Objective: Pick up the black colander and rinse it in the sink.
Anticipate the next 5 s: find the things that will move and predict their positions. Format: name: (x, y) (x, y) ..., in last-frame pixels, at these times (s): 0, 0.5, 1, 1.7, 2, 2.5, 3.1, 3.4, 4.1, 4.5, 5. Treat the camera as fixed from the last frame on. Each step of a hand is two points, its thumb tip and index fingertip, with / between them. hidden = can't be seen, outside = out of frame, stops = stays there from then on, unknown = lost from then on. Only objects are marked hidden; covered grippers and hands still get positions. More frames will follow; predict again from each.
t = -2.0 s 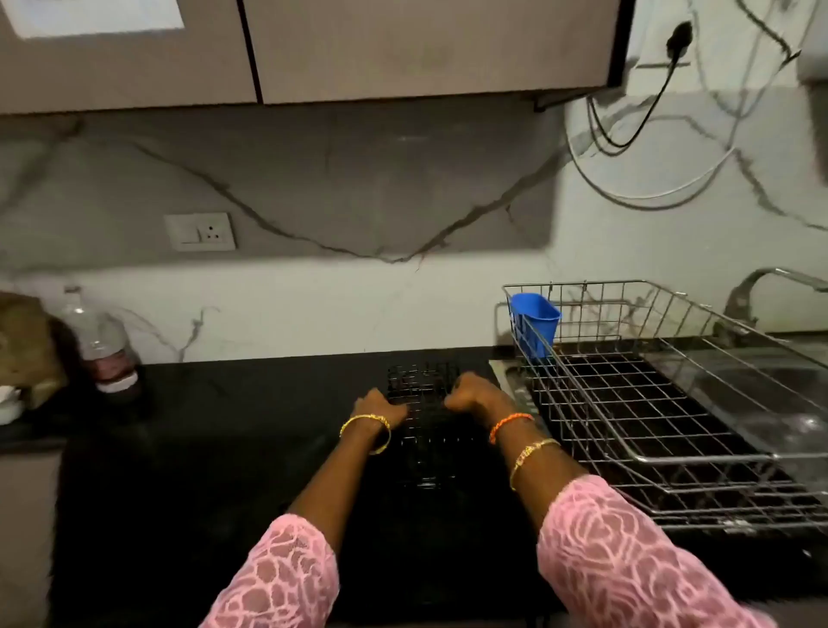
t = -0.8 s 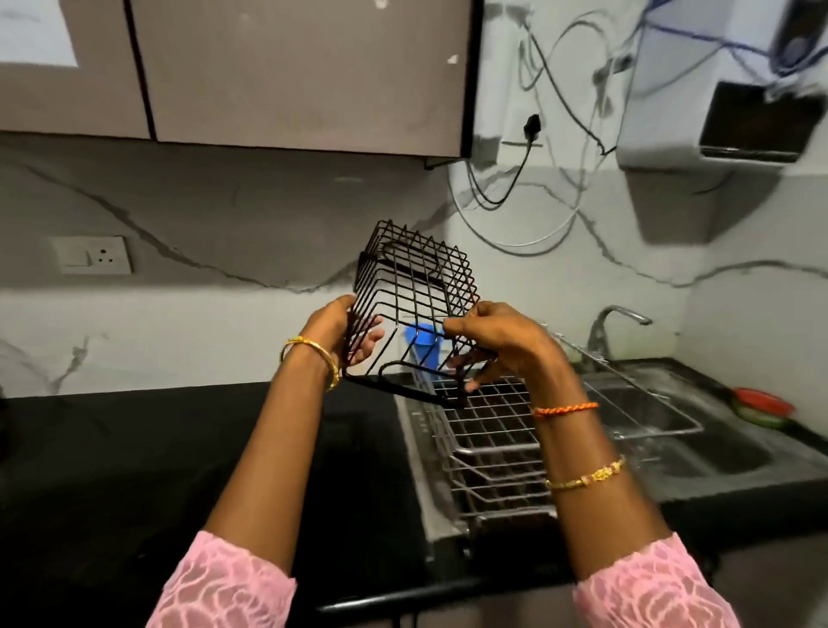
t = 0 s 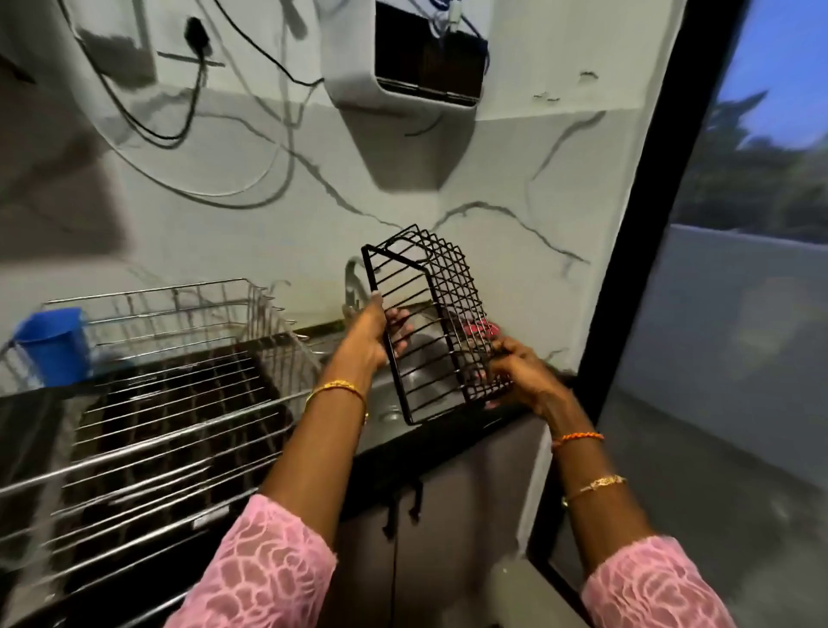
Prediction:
black wire basket colander: (435, 326) (433, 327) (394, 354) (381, 364) (387, 360) (399, 358) (386, 354) (389, 343) (401, 344) (394, 345) (402, 380)
left hand: (377, 291)/(397, 310) (390, 299)/(406, 314) (353, 334)/(360, 349) (332, 355)/(347, 357) (337, 356)/(356, 362) (354, 350)/(369, 355) (340, 346)/(355, 354) (346, 342)/(362, 343) (367, 308)/(380, 319) (370, 340)/(387, 346) (381, 389)/(372, 370)
right hand: (490, 374)/(481, 353) (471, 350)/(460, 339) (415, 330)/(416, 338) (349, 311)/(352, 311) (345, 321)/(350, 316) (367, 307)/(360, 306) (380, 289)/(377, 293) (391, 305)/(391, 324) (416, 320)/(416, 329) (394, 316)/(394, 324) (410, 351)/(404, 338)

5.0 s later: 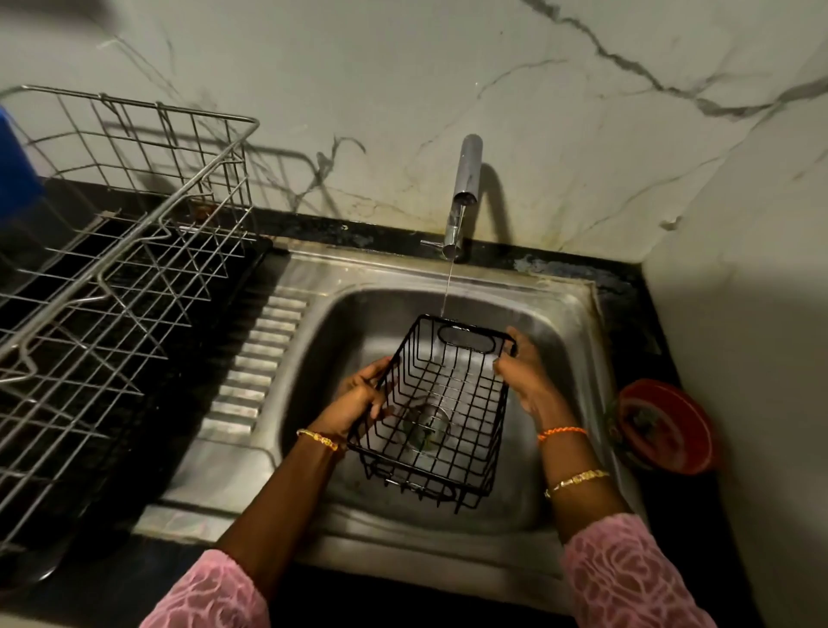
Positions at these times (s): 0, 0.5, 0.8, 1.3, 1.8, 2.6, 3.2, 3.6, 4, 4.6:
black wire basket colander: (435, 409) (433, 377) (422, 370) (432, 351) (420, 357) (426, 364) (461, 390) (476, 371) (470, 385) (462, 392)
chrome tap handle: (437, 246) (437, 246) (437, 246) (437, 246) (436, 244) (454, 246) stops
left hand: (372, 416)/(397, 365) (383, 383)/(376, 352) (380, 363)/(368, 344) (385, 333)/(389, 321) (374, 362)/(378, 354) (377, 372)/(385, 361) (417, 350)/(404, 358) (453, 301)/(474, 306) (457, 300)/(495, 316) (439, 301)/(491, 341)
right hand: (493, 366)/(510, 328) (473, 305)/(473, 282) (438, 269)/(416, 254) (450, 273)/(436, 280) (425, 256)/(434, 237) (468, 280)/(463, 278) (507, 399)/(508, 374) (482, 435)/(512, 395) (630, 411)/(628, 397) (627, 407)/(631, 396)

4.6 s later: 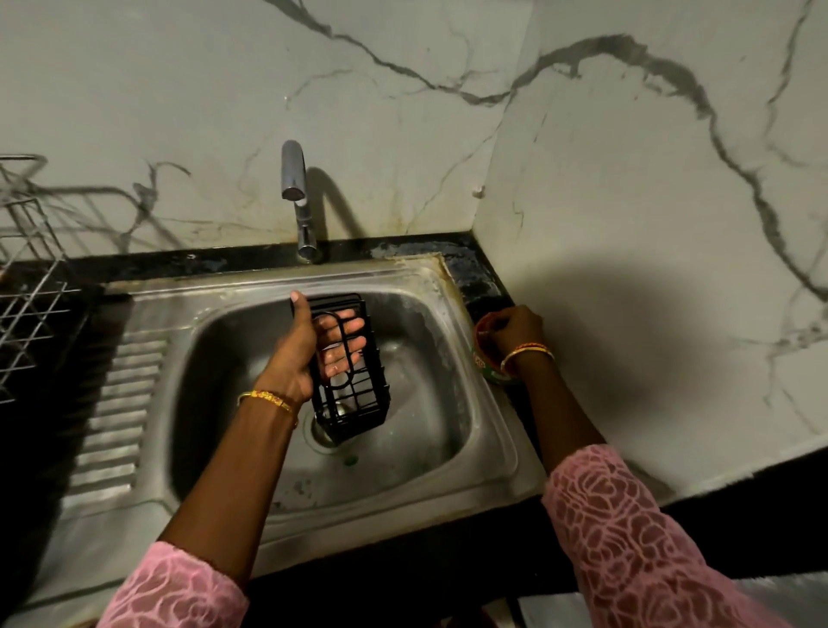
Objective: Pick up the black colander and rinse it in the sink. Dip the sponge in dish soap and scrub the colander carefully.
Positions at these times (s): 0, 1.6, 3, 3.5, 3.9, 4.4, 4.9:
black wire basket colander: (344, 366) (285, 377) (329, 396) (325, 397) (329, 392) (310, 390) (306, 371)
red dish soap tub: (499, 346) (369, 413) (506, 351) stops
small green sponge: hidden hidden (577, 362) (485, 341) (402, 322) (283, 294) (299, 249)
left hand: (299, 291)/(357, 315) (245, 309)/(287, 329) (295, 322)/(327, 343) (293, 325)/(326, 345) (294, 331)/(331, 344) (265, 268)/(335, 298) (270, 295)/(312, 342)
right hand: (481, 337)/(483, 329) (348, 426)/(373, 381) (543, 344)/(550, 336) unknown

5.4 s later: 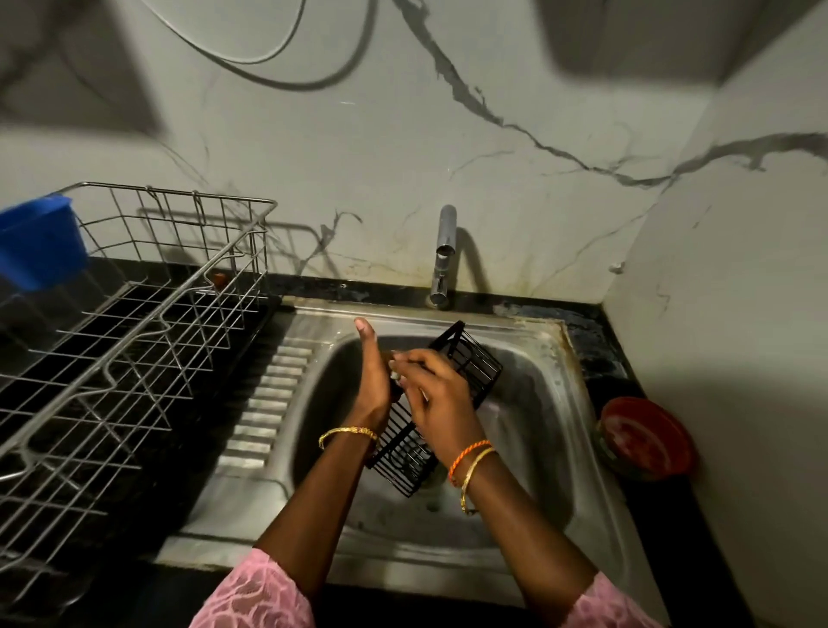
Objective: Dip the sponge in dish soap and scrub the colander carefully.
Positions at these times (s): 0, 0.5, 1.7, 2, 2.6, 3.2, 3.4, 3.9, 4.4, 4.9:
black wire basket colander: (427, 412) (429, 416) (416, 428) (414, 414) (419, 414) (422, 410) (424, 407) (417, 411) stops
small green sponge: (396, 368) (397, 384) (407, 363) (438, 337) (450, 331) (440, 331) (449, 320) (438, 330) (416, 351) (408, 356)
left hand: (364, 323)/(429, 357) (356, 321)/(419, 379) (383, 324)/(418, 358) (397, 335)/(413, 362) (424, 347)/(421, 379) (411, 339)/(421, 375) (408, 336)/(420, 375) (395, 321)/(412, 367) (386, 315)/(399, 365) (381, 310)/(394, 361)
right hand: (410, 379)/(393, 362) (421, 385)/(393, 376) (417, 355)/(411, 353) (455, 344)/(435, 336) (463, 333)/(438, 329) (454, 329)/(435, 325) (462, 321)/(448, 313) (443, 333)/(429, 323) (436, 352)/(417, 345) (434, 359)/(409, 353)

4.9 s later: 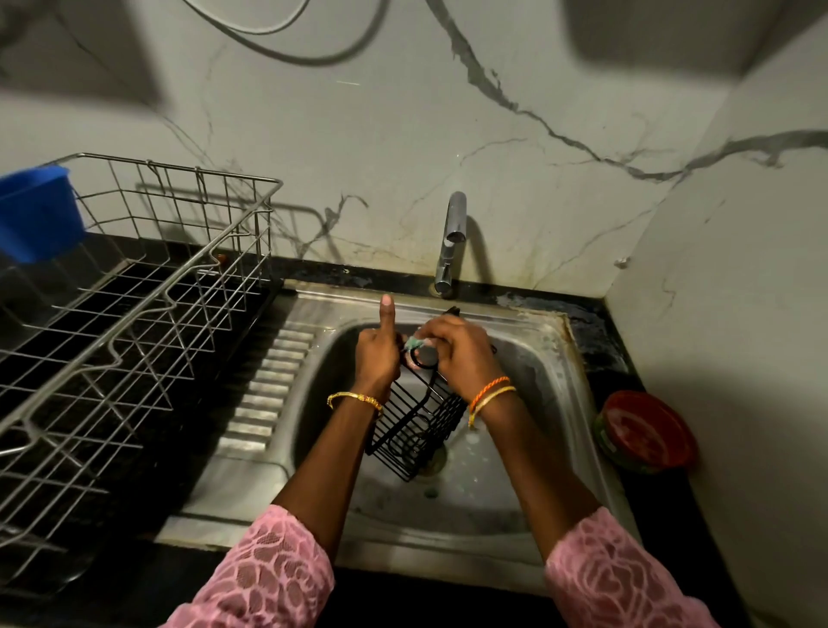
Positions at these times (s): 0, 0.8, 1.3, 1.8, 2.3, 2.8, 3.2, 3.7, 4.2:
black wire basket colander: (419, 404) (420, 395) (419, 390) (419, 385) (420, 394) (418, 393) (421, 395) (431, 375) (431, 372)
small green sponge: (415, 343) (440, 371) (445, 341) (440, 322) hidden hidden hidden (450, 304) (446, 308)
left hand: (390, 296)/(400, 348) (420, 326)/(409, 352) (414, 324)/(404, 343) (413, 320)/(405, 339) (400, 331)/(402, 345) (379, 312)/(396, 333) (382, 313)/(395, 345) (386, 314)/(387, 343) (374, 316)/(387, 342)
right hand: (441, 347)/(416, 340) (453, 363)/(442, 358) (455, 333)/(442, 329) (460, 325)/(448, 312) (410, 351)/(396, 339) (419, 342)/(398, 325) (427, 332)/(403, 326) (452, 311)/(443, 301) (443, 295)/(436, 308)

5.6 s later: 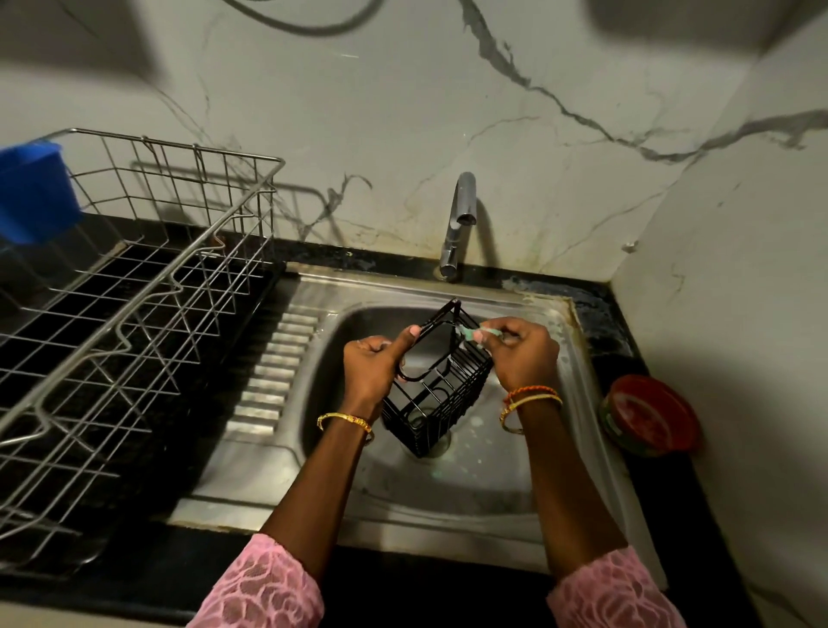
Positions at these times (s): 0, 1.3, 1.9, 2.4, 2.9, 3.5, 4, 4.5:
small green sponge: (474, 334) (472, 342) (474, 351) (484, 349) (472, 323) (458, 345) (449, 333) (437, 334)
left hand: (417, 330)/(395, 362) (402, 342)/(377, 371) (405, 339)/(382, 368) (413, 335)/(397, 361) (409, 318)/(401, 348) (419, 333)/(418, 361) (413, 326)/(412, 353) (411, 323)/(416, 350)
right hand: (478, 329)/(483, 320) (484, 353)/(484, 340) (482, 354)/(480, 344) (492, 357)/(495, 341) (473, 329)/(479, 316) (468, 345)/(459, 338) (465, 333)/(458, 321) (453, 336)/(450, 328)

